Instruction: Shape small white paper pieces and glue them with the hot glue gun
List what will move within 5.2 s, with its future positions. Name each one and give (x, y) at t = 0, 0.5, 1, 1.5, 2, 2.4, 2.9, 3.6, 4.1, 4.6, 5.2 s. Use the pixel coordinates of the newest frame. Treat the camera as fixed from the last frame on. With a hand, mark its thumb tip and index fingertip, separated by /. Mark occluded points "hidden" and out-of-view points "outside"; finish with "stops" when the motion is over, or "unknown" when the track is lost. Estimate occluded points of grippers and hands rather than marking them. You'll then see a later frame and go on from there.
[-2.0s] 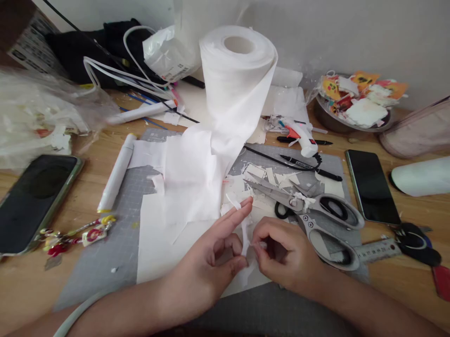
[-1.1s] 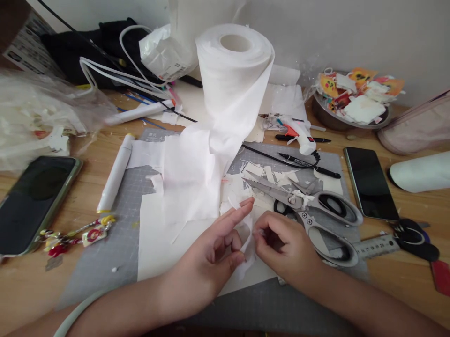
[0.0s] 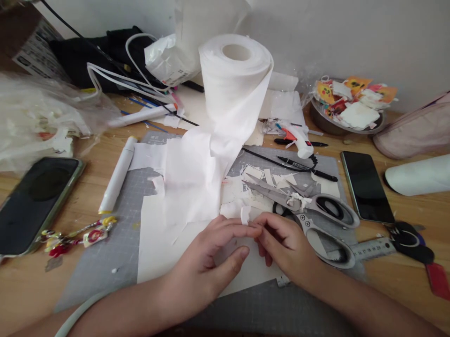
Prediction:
thin white tissue paper strip: (245, 217) (247, 226) (242, 231) (243, 230) (247, 235) (248, 240) (247, 232) (248, 235) (246, 237) (244, 232) (245, 236)
left hand: (245, 250)/(264, 235) (240, 258)/(268, 245) (240, 240)/(258, 219) (247, 247)/(248, 204) (250, 241)/(250, 225) (250, 252)/(257, 243) (243, 240)/(252, 222) (250, 248)/(253, 223) (249, 250)/(254, 224) (251, 249)/(251, 213) (251, 251)/(254, 210)
right hand: (254, 230)/(252, 240) (249, 240)/(252, 246) (251, 232)/(244, 232) (250, 243)/(243, 235) (253, 240)/(251, 246) (253, 240)/(251, 242) (253, 238)/(252, 242) (254, 239)/(254, 244) (255, 240)/(254, 243) (257, 231)/(248, 225) (251, 235)/(245, 231)

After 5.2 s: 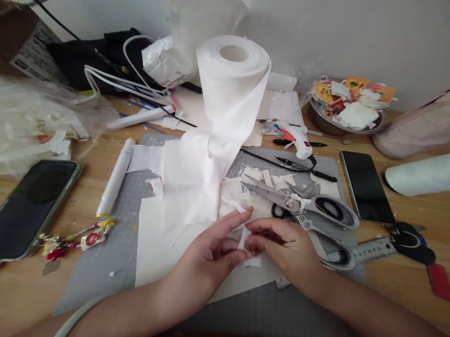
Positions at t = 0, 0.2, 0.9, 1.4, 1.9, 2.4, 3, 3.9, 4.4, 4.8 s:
left hand: (250, 254)/(252, 212) (250, 257)/(253, 212) (253, 257)/(246, 208) (253, 260)/(245, 210) (252, 254)/(243, 204) (254, 261)/(249, 209) (251, 259)/(253, 212) (260, 264)/(248, 209) (253, 260)/(249, 207) (257, 267)/(255, 212)
right hand: (249, 238)/(243, 233) (249, 237)/(247, 242) (250, 252)/(255, 261) (249, 239)/(242, 241) (254, 247)/(256, 251) (251, 236)/(245, 241) (257, 240)/(255, 243) (258, 239)/(245, 244) (254, 248)/(255, 255) (252, 246)/(252, 248)

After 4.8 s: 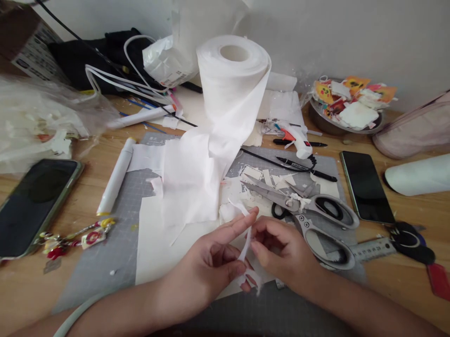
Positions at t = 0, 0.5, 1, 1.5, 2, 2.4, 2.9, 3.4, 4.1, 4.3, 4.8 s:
thin white tissue paper strip: (247, 244) (252, 239) (252, 225) (245, 233) (244, 238) (246, 240) stops
left hand: (257, 266)/(255, 211) (247, 249)/(252, 214) (240, 249)/(258, 245) (245, 247)/(256, 223) (250, 252)/(250, 219) (247, 255)/(253, 220) (248, 257)/(253, 217) (248, 257)/(252, 216) (246, 258)/(252, 216) (249, 266)/(258, 224) (247, 259)/(257, 218)
right hand: (252, 244)/(252, 246) (255, 237)/(258, 245) (253, 238)/(257, 246) (248, 241)/(247, 243) (246, 241)/(244, 234) (250, 242)/(252, 244) (260, 220)/(260, 227) (249, 245)/(244, 240) (250, 247)/(248, 243) (248, 250)/(252, 254) (252, 247)/(253, 251)

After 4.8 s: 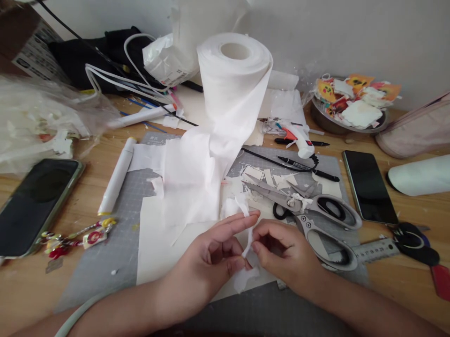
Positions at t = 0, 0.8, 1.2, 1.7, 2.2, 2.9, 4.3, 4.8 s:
left hand: (248, 261)/(258, 219) (250, 265)/(258, 220) (251, 257)/(254, 212) (251, 260)/(256, 218) (251, 257)/(251, 211) (249, 261)/(251, 212) (249, 260)/(249, 208) (249, 257)/(249, 209)
right hand: (253, 248)/(254, 253) (262, 219)/(259, 224) (256, 230)/(245, 231) (247, 240)/(250, 244) (247, 245)/(248, 248) (247, 246)/(244, 242) (247, 257)/(246, 255) (249, 248)/(250, 251)

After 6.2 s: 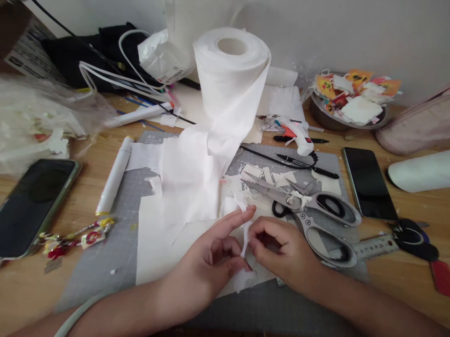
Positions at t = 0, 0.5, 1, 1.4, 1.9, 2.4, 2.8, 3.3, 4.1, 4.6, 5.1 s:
thin white tissue paper strip: (245, 241) (244, 240) (246, 240) (246, 244) (246, 244) (247, 244) (247, 242) (249, 251) (246, 243) (248, 245) (250, 254)
left hand: (249, 258)/(250, 211) (250, 259)/(249, 210) (247, 259)/(248, 210) (248, 266)/(257, 213) (250, 266)/(252, 212) (249, 270)/(252, 213) (245, 261)/(254, 211) (249, 274)/(260, 220) (252, 270)/(251, 210) (247, 267)/(257, 214) (249, 281)/(264, 223)
right hand: (252, 245)/(251, 249) (251, 241)/(248, 238) (256, 240)/(252, 244) (262, 223)/(260, 232) (251, 251)/(250, 253) (252, 248)/(253, 250) (257, 240)/(254, 244) (259, 224)/(256, 228) (254, 243)/(255, 245) (255, 235)/(256, 242) (260, 228)/(258, 235)

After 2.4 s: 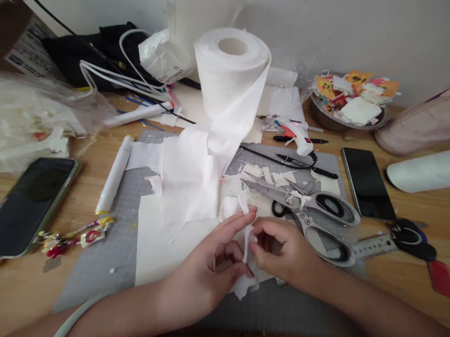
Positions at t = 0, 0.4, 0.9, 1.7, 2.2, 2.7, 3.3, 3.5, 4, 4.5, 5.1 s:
thin white tissue paper strip: (247, 243) (247, 241) (249, 250) (245, 242) (247, 244) (250, 253) (242, 229) (239, 227) (244, 226) (241, 230) (241, 230)
left hand: (249, 269)/(251, 212) (244, 260)/(254, 211) (248, 273)/(259, 219) (251, 268)/(250, 209) (246, 266)/(256, 213) (248, 280)/(264, 222) (241, 244)/(248, 211) (238, 237)/(245, 209) (246, 235)/(247, 246) (246, 236)/(248, 220) (246, 245)/(251, 212)
right hand: (251, 247)/(253, 249) (256, 239)/(253, 243) (259, 223)/(256, 227) (253, 242)/(254, 244) (254, 234)/(255, 241) (259, 227)/(257, 234) (259, 219)/(248, 222) (257, 226)/(248, 224) (258, 232)/(253, 231) (250, 233)/(256, 239) (250, 235)/(243, 239)

